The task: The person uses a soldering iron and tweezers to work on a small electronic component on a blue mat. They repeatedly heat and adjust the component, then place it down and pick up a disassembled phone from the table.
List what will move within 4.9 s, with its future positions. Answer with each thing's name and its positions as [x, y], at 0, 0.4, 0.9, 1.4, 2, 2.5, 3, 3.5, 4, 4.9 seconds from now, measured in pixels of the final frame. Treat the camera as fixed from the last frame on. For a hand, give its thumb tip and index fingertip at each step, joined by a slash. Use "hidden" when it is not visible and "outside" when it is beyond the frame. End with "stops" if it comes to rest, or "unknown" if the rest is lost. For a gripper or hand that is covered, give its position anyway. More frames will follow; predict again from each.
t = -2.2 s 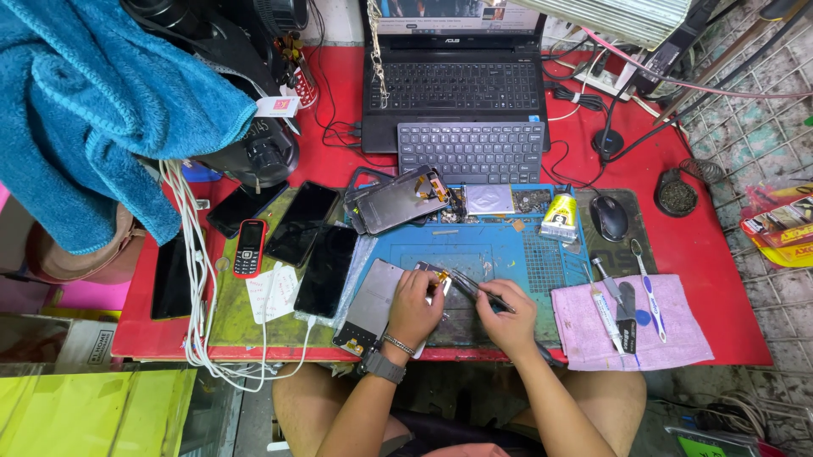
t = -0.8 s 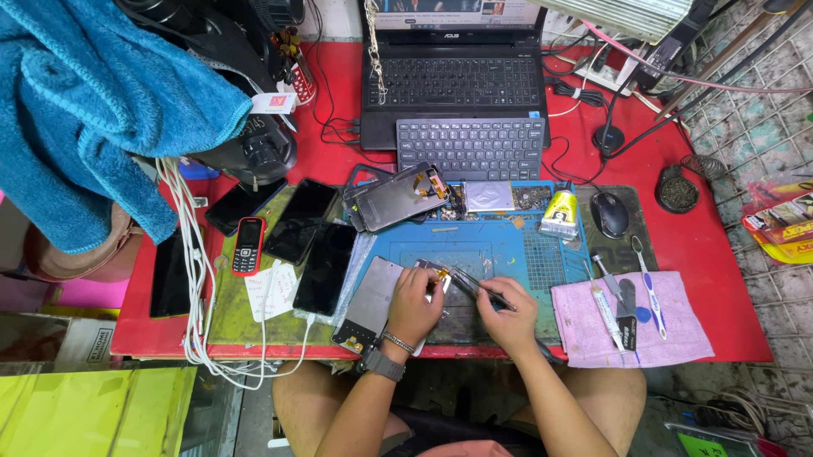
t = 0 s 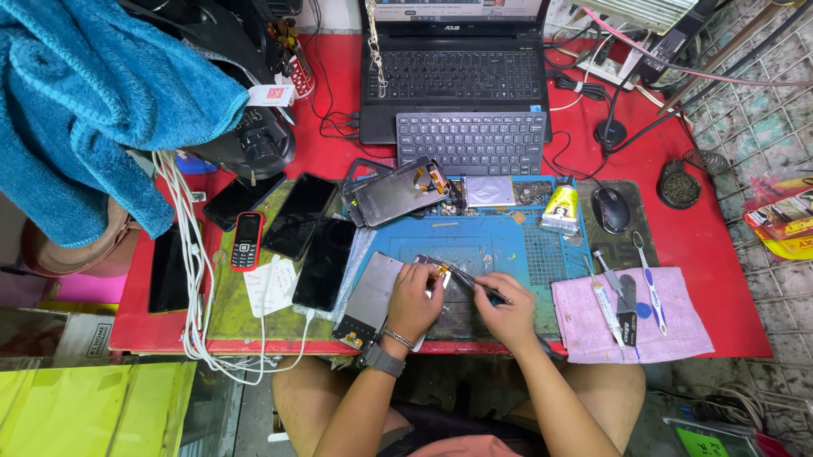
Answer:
silver phone screen with orange flex cable: [427, 292] [427, 293] [427, 293] [427, 292] [427, 292] [426, 292] [426, 290] [416, 301] [416, 301] [462, 174]
dark metal tweezers: [475, 283] [475, 284] [475, 284] [475, 283] [479, 282] [501, 274] stops
left hand: [437, 281]/[437, 280] [438, 282]/[437, 280] [438, 282]/[438, 279] [438, 282]/[437, 279] [439, 281]/[437, 279] [438, 283]/[437, 283] [436, 286]/[431, 283] [428, 381]/[419, 369] [412, 360]/[418, 347] [433, 205]/[431, 210]
right hand: [478, 284]/[475, 281] [477, 285]/[474, 282] [477, 285]/[473, 282] [477, 285]/[473, 280] [480, 284]/[476, 279] [502, 275]/[499, 271] stops

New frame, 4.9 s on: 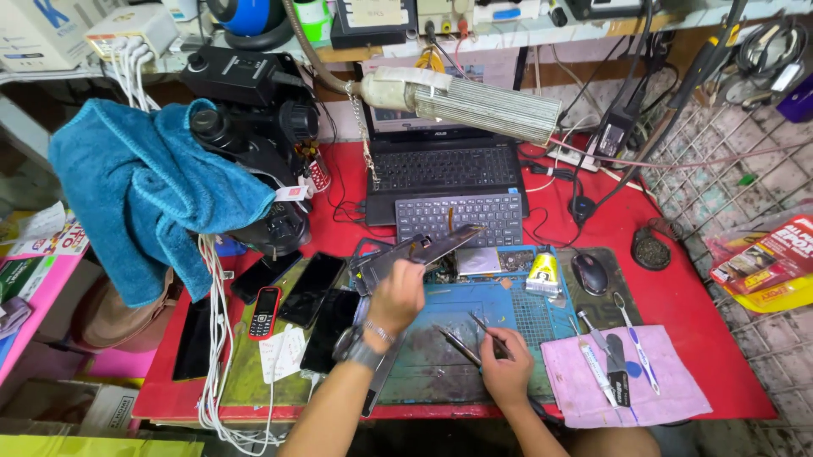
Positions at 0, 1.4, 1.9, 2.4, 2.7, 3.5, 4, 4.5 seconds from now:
silver phone screen with orange flex cable: [445, 246] [406, 267] [408, 257] [396, 263] stops
grey phone screen with black end: [379, 377] [379, 377] [379, 377] [379, 377] [379, 355] [362, 360] [378, 355] [408, 387]
left hand: [420, 272]/[419, 277] [412, 301]/[393, 271] [416, 279]/[400, 261] [380, 284]/[358, 275] [386, 372]/[375, 347] [375, 318]/[360, 324] [352, 349]/[348, 346] [367, 396]/[373, 399]

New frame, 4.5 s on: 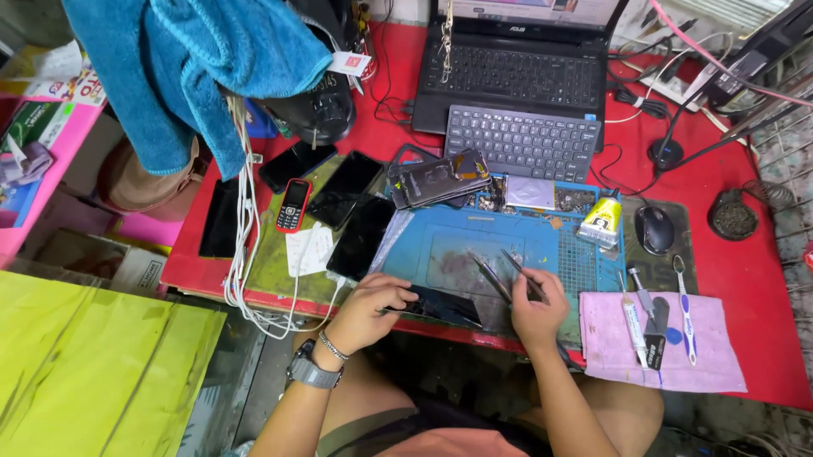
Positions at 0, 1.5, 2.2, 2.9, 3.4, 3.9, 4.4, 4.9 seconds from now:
grey phone screen with black end: [434, 306] [444, 180] [453, 173] [439, 176] [455, 174] stops
dark metal tweezers: [523, 274] [525, 273] [522, 273] [521, 273] [524, 273] [526, 273] [551, 271] [616, 311]
left hand: [394, 308]/[399, 311] [410, 171]/[415, 166] [426, 161]/[431, 156] [401, 170]/[386, 177] [455, 208]/[441, 171] [437, 203]/[445, 176] [435, 206]/[442, 171] [429, 203]/[441, 175]
right hand: [523, 276]/[520, 272] [522, 275]/[519, 267] [521, 275]/[517, 268] [521, 275]/[517, 268] [522, 275]/[518, 268] [524, 277]/[521, 271] [547, 274]/[548, 268] [609, 319]/[607, 307]

